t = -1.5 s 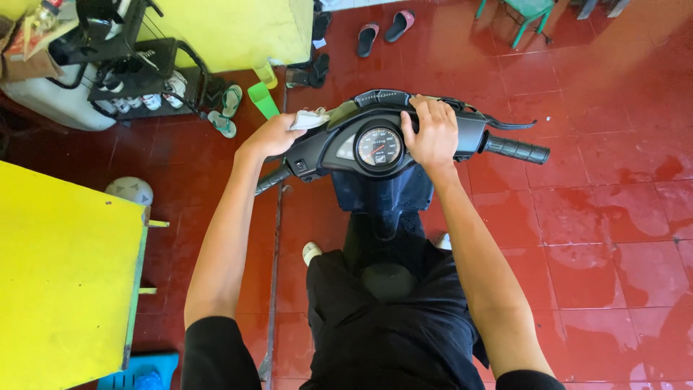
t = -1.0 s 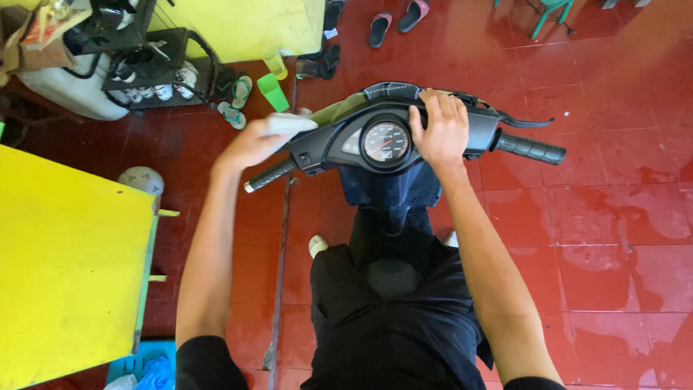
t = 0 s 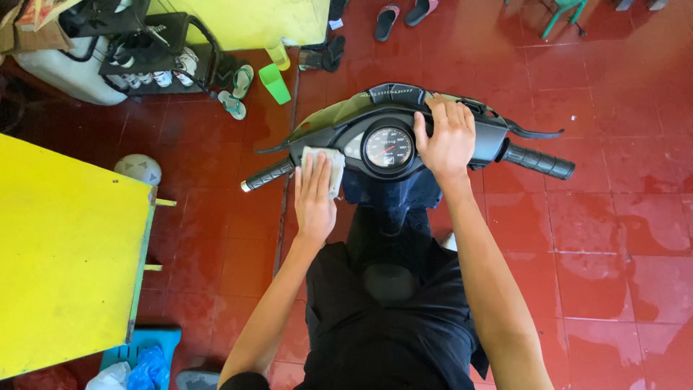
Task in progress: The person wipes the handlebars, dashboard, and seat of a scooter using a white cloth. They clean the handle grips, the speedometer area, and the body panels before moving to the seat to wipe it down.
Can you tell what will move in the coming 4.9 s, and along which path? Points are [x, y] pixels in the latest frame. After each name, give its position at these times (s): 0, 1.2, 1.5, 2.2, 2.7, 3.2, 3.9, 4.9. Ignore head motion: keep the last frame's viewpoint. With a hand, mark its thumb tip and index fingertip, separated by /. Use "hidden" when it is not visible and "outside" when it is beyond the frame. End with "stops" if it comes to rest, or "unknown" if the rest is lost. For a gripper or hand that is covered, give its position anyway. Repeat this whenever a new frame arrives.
white cloth: [324, 170] [258, 159] [282, 140] [290, 139] [384, 216] [377, 137] [442, 148] [508, 173]
left hand: [322, 189]/[331, 157] [262, 183]/[247, 147] [279, 155]/[283, 131] [295, 150]/[286, 130] [376, 211]/[369, 183] [336, 133]/[330, 115] stops
right hand: [416, 112]/[428, 99] [416, 113]/[428, 101] [416, 111]/[426, 99] [413, 115]/[429, 93] [368, 225]/[382, 201] [367, 138]/[355, 127] [437, 153]/[437, 131] [496, 177]/[510, 159]

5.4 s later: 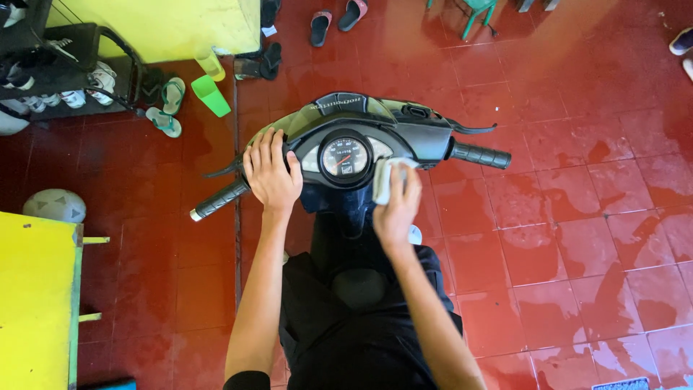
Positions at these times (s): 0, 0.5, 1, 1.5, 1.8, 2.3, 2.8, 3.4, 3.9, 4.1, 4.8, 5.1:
white cloth: [390, 179] [425, 180] [352, 209] [386, 180] [397, 188] [373, 200] [375, 222] [360, 218] [374, 222] [370, 230] [381, 244] [375, 250]
left hand: [291, 149]/[282, 129] [290, 149]/[281, 129] [290, 149]/[282, 128] [291, 151]/[282, 129] [290, 150]/[281, 131] [308, 175]/[299, 150] [361, 218]/[366, 213] [364, 221]/[355, 211] [355, 236]/[332, 203] [356, 239]/[337, 211] [366, 246]/[368, 247] [367, 248]/[360, 250]
right hand: [392, 188]/[389, 166] [417, 185]/[429, 167] [354, 213]/[354, 199] [395, 166]/[393, 164] [409, 182]/[407, 178] [370, 201]/[374, 186] [379, 215]/[403, 203] [367, 219]/[366, 207] [403, 210]/[418, 210] [387, 227]/[396, 222] [384, 251]/[388, 242] [384, 256]/[386, 249]

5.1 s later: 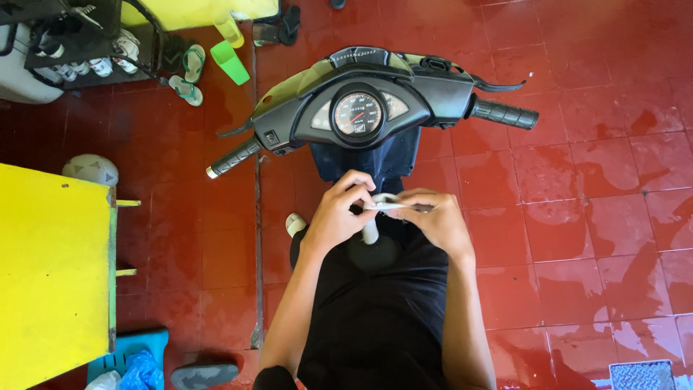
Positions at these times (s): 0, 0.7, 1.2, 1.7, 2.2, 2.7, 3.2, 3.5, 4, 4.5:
white cloth: [383, 208] [395, 201] [395, 211] [375, 201] [368, 225] [364, 219] [371, 205] [360, 195] [361, 210] [363, 211]
left hand: [375, 206]/[368, 207] [388, 203]/[374, 200] [381, 212]/[385, 196] [371, 200]/[366, 179] [360, 220]/[346, 231] [355, 218]/[346, 183] [349, 208]/[337, 175] [352, 210]/[334, 169] [350, 223]/[346, 191] [344, 208]/[341, 182]
right hand: [392, 215]/[395, 208] [403, 204]/[412, 183] [402, 186]/[399, 171] [379, 209]/[385, 184] [377, 221]/[383, 228] [369, 216]/[372, 231] [377, 193]/[402, 170] [362, 222]/[376, 172] [370, 223]/[373, 204] [363, 216]/[362, 200]

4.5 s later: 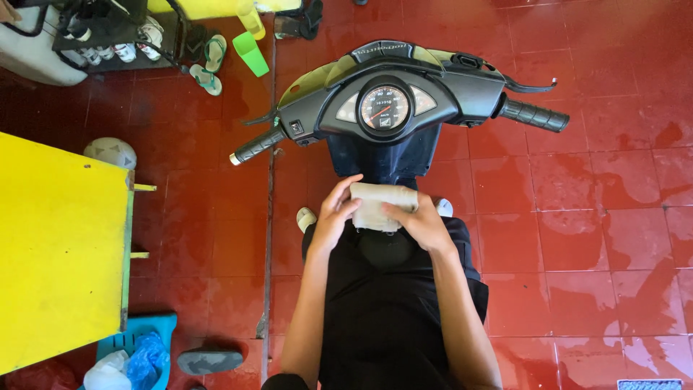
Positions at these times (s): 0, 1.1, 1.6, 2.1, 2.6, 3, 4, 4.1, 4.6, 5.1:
white cloth: [382, 206] [362, 102] [343, 114] [320, 131] [342, 182] [376, 154] [412, 138] [374, 149] [428, 149] [459, 100]
left hand: [363, 202]/[360, 175] [279, 110]/[279, 107] [294, 117]/[276, 104] [303, 123]/[275, 103] [299, 120]/[275, 106] [298, 122]/[273, 107] [300, 121]/[275, 100] [300, 120]/[275, 97] [319, 100]/[308, 80] [321, 97]/[310, 78]
right hand: [382, 211]/[382, 194] [360, 119]/[355, 85] [346, 131]/[333, 98] [318, 149]/[307, 121] [356, 178]/[347, 167] [395, 149]/[381, 143] [402, 150]/[413, 125] [371, 169]/[365, 138] [426, 155]/[432, 130] [444, 134]/[449, 84]

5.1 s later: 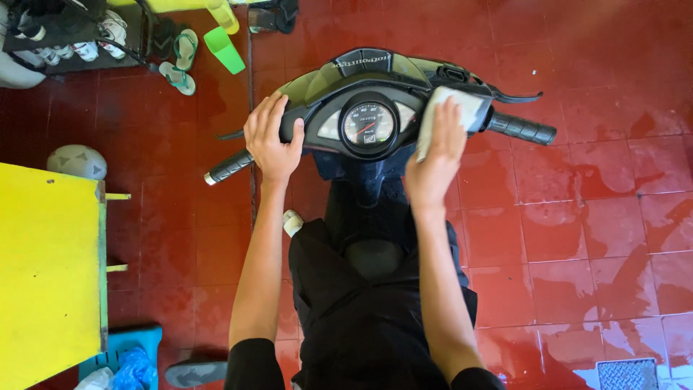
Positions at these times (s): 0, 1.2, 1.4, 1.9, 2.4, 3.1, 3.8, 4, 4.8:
white cloth: [447, 117] [374, 108] [424, 118] [442, 131] [439, 142] [421, 114] [340, 118] [346, 114] [439, 180]
right hand: [432, 151]/[437, 102] [374, 118]/[359, 106] [420, 137]/[413, 112] [445, 140]/[439, 122] [412, 150]/[449, 122] [433, 115]/[429, 106] [340, 97]/[339, 103] [346, 93]/[348, 97] [434, 186]/[446, 167]

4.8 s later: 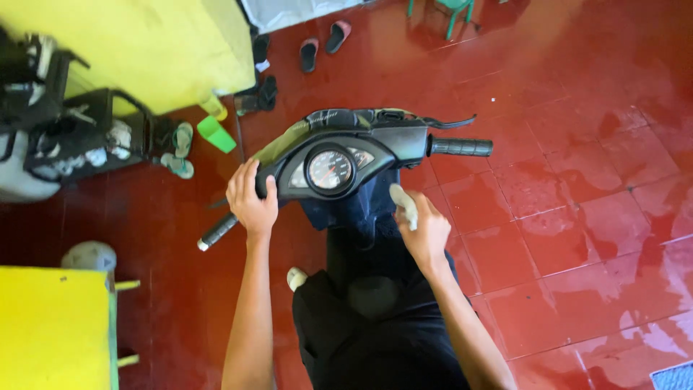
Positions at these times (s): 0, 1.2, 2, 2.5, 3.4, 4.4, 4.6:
white cloth: [404, 205] [336, 156] [401, 157] [354, 214] [366, 186] [367, 242] [334, 221]
left hand: [272, 173]/[260, 158] [271, 172]/[257, 159] [262, 173]/[256, 159] [264, 172]/[257, 159] [264, 172]/[256, 157] [368, 242]/[364, 230] [330, 232]/[321, 221]
right hand: [401, 211]/[407, 192] [332, 146]/[329, 148] [400, 163]/[392, 148] [361, 221]/[351, 199] [351, 199]/[361, 178] [366, 244]/[373, 211] [375, 224]/[386, 192]

